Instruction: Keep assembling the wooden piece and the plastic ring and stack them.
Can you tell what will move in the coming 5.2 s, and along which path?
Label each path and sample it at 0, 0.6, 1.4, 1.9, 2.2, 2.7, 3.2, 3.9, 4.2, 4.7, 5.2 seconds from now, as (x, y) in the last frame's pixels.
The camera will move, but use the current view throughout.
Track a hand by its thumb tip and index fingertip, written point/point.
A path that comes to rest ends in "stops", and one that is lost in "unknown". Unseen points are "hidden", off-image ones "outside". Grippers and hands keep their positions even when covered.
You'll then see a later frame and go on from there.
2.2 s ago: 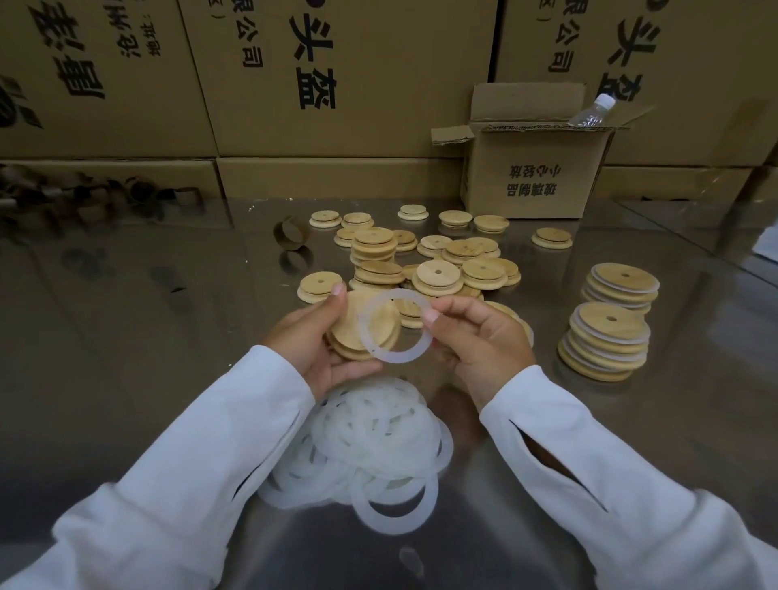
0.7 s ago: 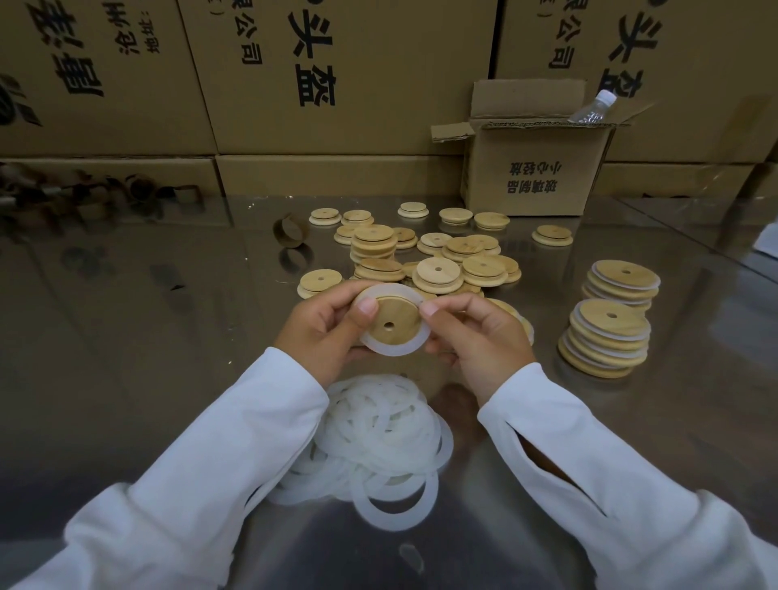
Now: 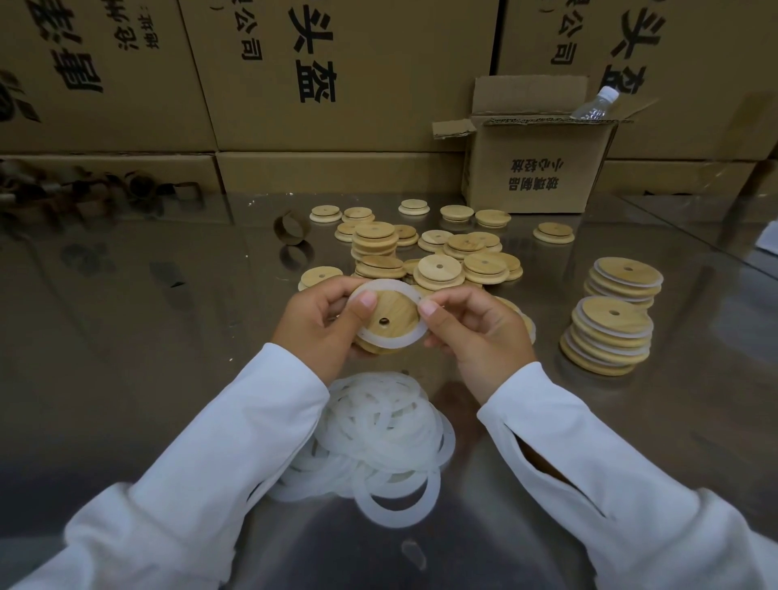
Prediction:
round wooden lid with hole: (385, 319) (388, 312) (384, 323) (383, 321) (388, 331) (384, 332) (382, 330) (384, 336) stops
translucent white plastic ring: (388, 314) (389, 309) (388, 325) (387, 323) (392, 334) (388, 334) (384, 330) (386, 336) stops
left hand: (372, 292)/(386, 287) (371, 287)/(388, 279) (395, 329)/(401, 305) (391, 323)/(384, 313) (401, 339)/(391, 318) (393, 325)/(397, 313) (402, 325)/(387, 309) (403, 329)/(391, 316) (390, 324)/(386, 312) (385, 321)/(385, 314) (389, 322)/(389, 303)
right hand: (417, 304)/(419, 302) (414, 305)/(419, 302) (420, 311)/(422, 317) (414, 311)/(421, 311) (413, 312)/(418, 315) (421, 318)/(423, 320) (415, 313)/(416, 320) (418, 316)/(418, 323) (407, 316)/(414, 322) (422, 317)/(424, 324) (416, 313)/(420, 323)

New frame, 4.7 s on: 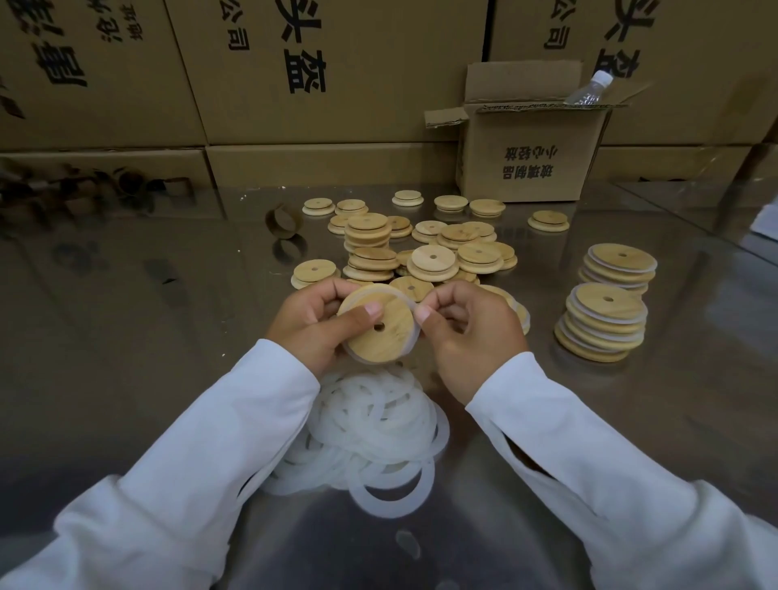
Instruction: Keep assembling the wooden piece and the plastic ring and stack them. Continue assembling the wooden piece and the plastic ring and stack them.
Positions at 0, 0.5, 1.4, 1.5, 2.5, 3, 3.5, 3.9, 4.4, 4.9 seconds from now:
round wooden lid with hole: (378, 324) (380, 327) (372, 330) (370, 327) (452, 281) (500, 289) stops
translucent white plastic ring: (381, 324) (380, 328) (375, 329) (373, 327) (452, 283) (500, 291) stops
round wooden lid with hole: hidden hidden hidden hidden (362, 296) (362, 296) (357, 298) (343, 323) (396, 307) (358, 298)
left hand: (377, 312)/(377, 305) (381, 313)/(380, 294) (389, 306)/(387, 299) (382, 308)/(385, 296) (368, 293)/(372, 277) (349, 291)/(353, 277) (366, 323)/(368, 291) (359, 335)/(344, 283) (409, 347)/(398, 258) (343, 275)/(349, 293)
right hand: (414, 307)/(416, 314) (408, 303)/(412, 313) (404, 314)/(405, 319) (405, 313)/(405, 316) (462, 279)/(473, 281) (502, 278)/(511, 304) (475, 271)/(497, 279) (461, 272)/(480, 280) (401, 305)/(406, 293) (395, 325)/(410, 348)

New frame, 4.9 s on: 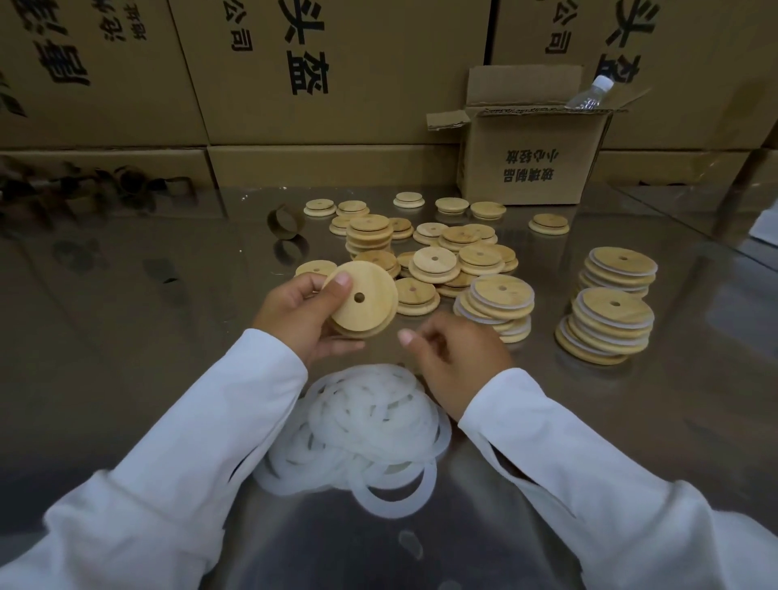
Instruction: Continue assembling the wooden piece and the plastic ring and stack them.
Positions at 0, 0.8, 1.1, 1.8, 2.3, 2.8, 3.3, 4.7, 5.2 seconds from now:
round wooden lid with hole: (361, 299) (359, 300) (355, 297) (394, 332) (401, 329) (390, 317) (389, 310) (385, 317) (392, 328)
translucent white plastic ring: hidden (376, 385) (393, 358) (405, 329) (400, 321) (393, 314) (389, 306) (387, 317) (394, 327)
left hand: (346, 276)/(351, 294) (345, 276)/(350, 293) (340, 274)/(347, 291) (380, 284)/(401, 309) (389, 296)/(406, 288) (379, 294)/(393, 283) (375, 288)/(388, 276) (380, 309)/(381, 300) (390, 312)/(394, 300)
right hand: (398, 327)/(412, 349) (384, 367)/(396, 367) (400, 332)/(403, 332) (417, 302)/(422, 299) (422, 302)/(422, 301) (420, 302)/(420, 302) (415, 297)/(420, 294) (410, 304)/(419, 307) (425, 305)/(425, 311)

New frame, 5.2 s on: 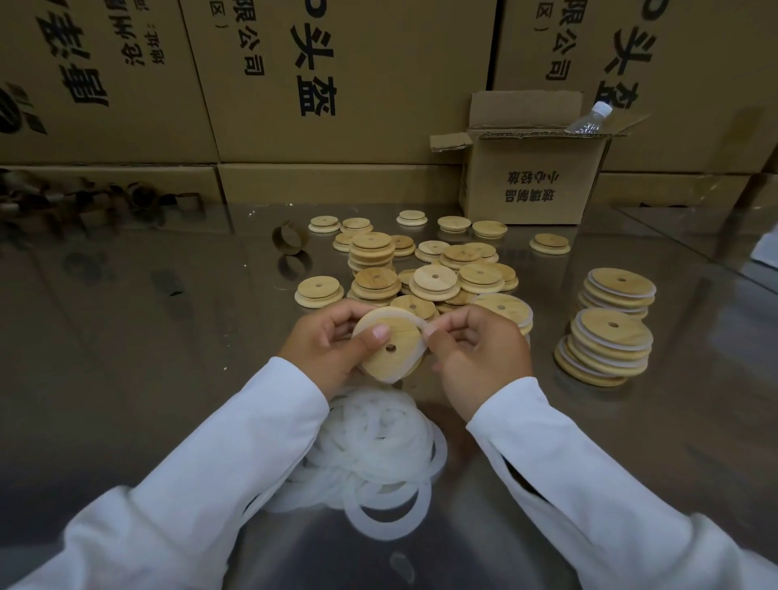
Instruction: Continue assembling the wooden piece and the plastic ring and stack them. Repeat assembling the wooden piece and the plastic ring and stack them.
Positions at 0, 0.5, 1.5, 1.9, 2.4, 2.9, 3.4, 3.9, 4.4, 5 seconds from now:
round wooden lid with hole: (389, 346) (393, 341) (383, 337) (382, 334) (376, 327) (374, 328) (374, 332) (373, 330) (370, 330) (438, 362)
translucent white plastic ring: (391, 344) (394, 341) (384, 337) (385, 335) (378, 328) (377, 329) (376, 336) (376, 334) (371, 332) (438, 366)
left hand: (388, 330)/(392, 317) (394, 343)/(388, 322) (378, 325)/(380, 320) (372, 322)/(381, 316) (367, 313)/(373, 309) (364, 310)/(371, 306) (365, 316)/(372, 312) (364, 314)/(372, 313) (362, 315)/(372, 312) (378, 326)/(386, 315)
right hand: (423, 323)/(422, 329) (414, 321)/(420, 331) (414, 322)/(417, 331) (419, 320)/(420, 328) (402, 331)/(407, 339) (405, 333)/(410, 345) (404, 336)/(409, 347) (403, 331)/(406, 340) (400, 324)/(404, 333) (447, 334)/(457, 325)

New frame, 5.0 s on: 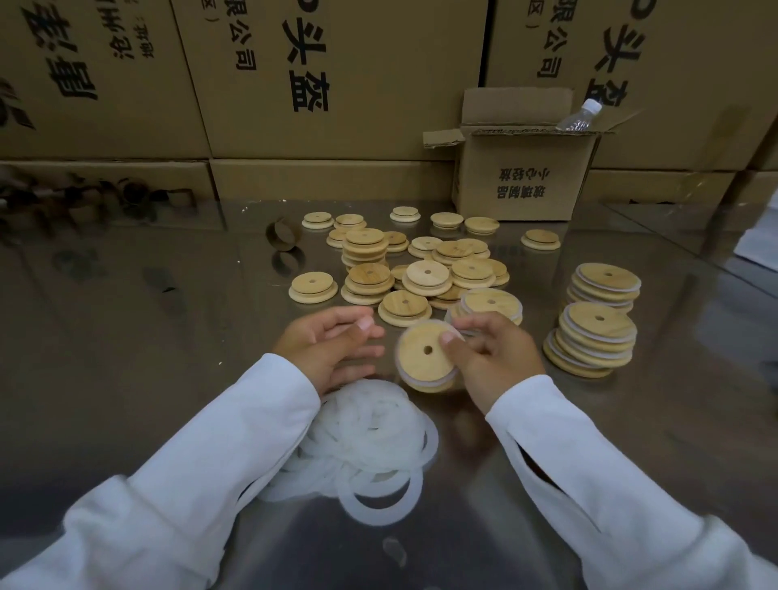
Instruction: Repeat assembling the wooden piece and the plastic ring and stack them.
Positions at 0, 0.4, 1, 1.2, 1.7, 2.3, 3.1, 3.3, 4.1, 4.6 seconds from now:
round wooden lid with hole: (429, 354) (485, 365) (499, 348) stops
translucent white plastic ring: (429, 358) (485, 366) (499, 349) stops
round wooden lid with hole: (405, 308) (405, 308) (413, 306) (411, 310) (397, 327) (359, 313) (346, 325) (353, 334) (378, 338) (372, 325)
translucent white plastic ring: hidden hidden hidden hidden hidden hidden (337, 410) (375, 348) (385, 334) (381, 320)
left hand: (371, 320)/(379, 310) (368, 300)/(377, 290) (431, 310)/(407, 281) (426, 313)/(404, 281) (409, 360)/(420, 287) (352, 301)/(359, 305) (345, 310)/(346, 318) (354, 314)/(361, 320) (373, 315)/(389, 306) (364, 302)/(377, 289)
right hand: (439, 328)/(448, 319) (495, 339)/(511, 348) (513, 324)/(537, 321) (515, 304)/(535, 305) (406, 322)/(413, 307) (387, 353)/(390, 365) (357, 383)/(357, 382) (397, 331)/(396, 324) (410, 314)/(410, 313) (409, 308)/(411, 310)

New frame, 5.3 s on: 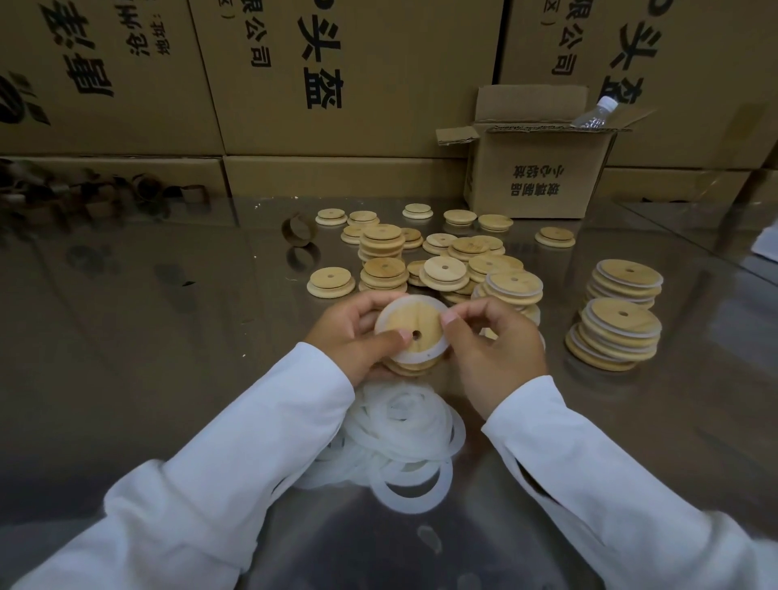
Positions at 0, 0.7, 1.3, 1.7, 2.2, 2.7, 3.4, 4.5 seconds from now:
round wooden lid with hole: (413, 336) (405, 329) (406, 344) (403, 342) (405, 338) (408, 335) (402, 339) (398, 324)
translucent white plastic ring: (412, 330) (407, 330) (408, 345) (407, 344) (407, 339) (413, 337) (405, 338) (400, 324)
left hand: (407, 328)/(414, 297) (403, 322)/(409, 298) (406, 329)/(410, 306) (405, 328)/(413, 308) (405, 325)/(407, 307) (412, 323)/(420, 307) (406, 324)/(414, 311) (396, 311)/(401, 300)
right hand: (443, 309)/(441, 315) (439, 310)/(439, 317) (429, 318)/(434, 325) (438, 320)/(439, 327) (433, 315)/(435, 323) (450, 309)/(448, 320) (427, 316)/(432, 320) (424, 309)/(431, 316)

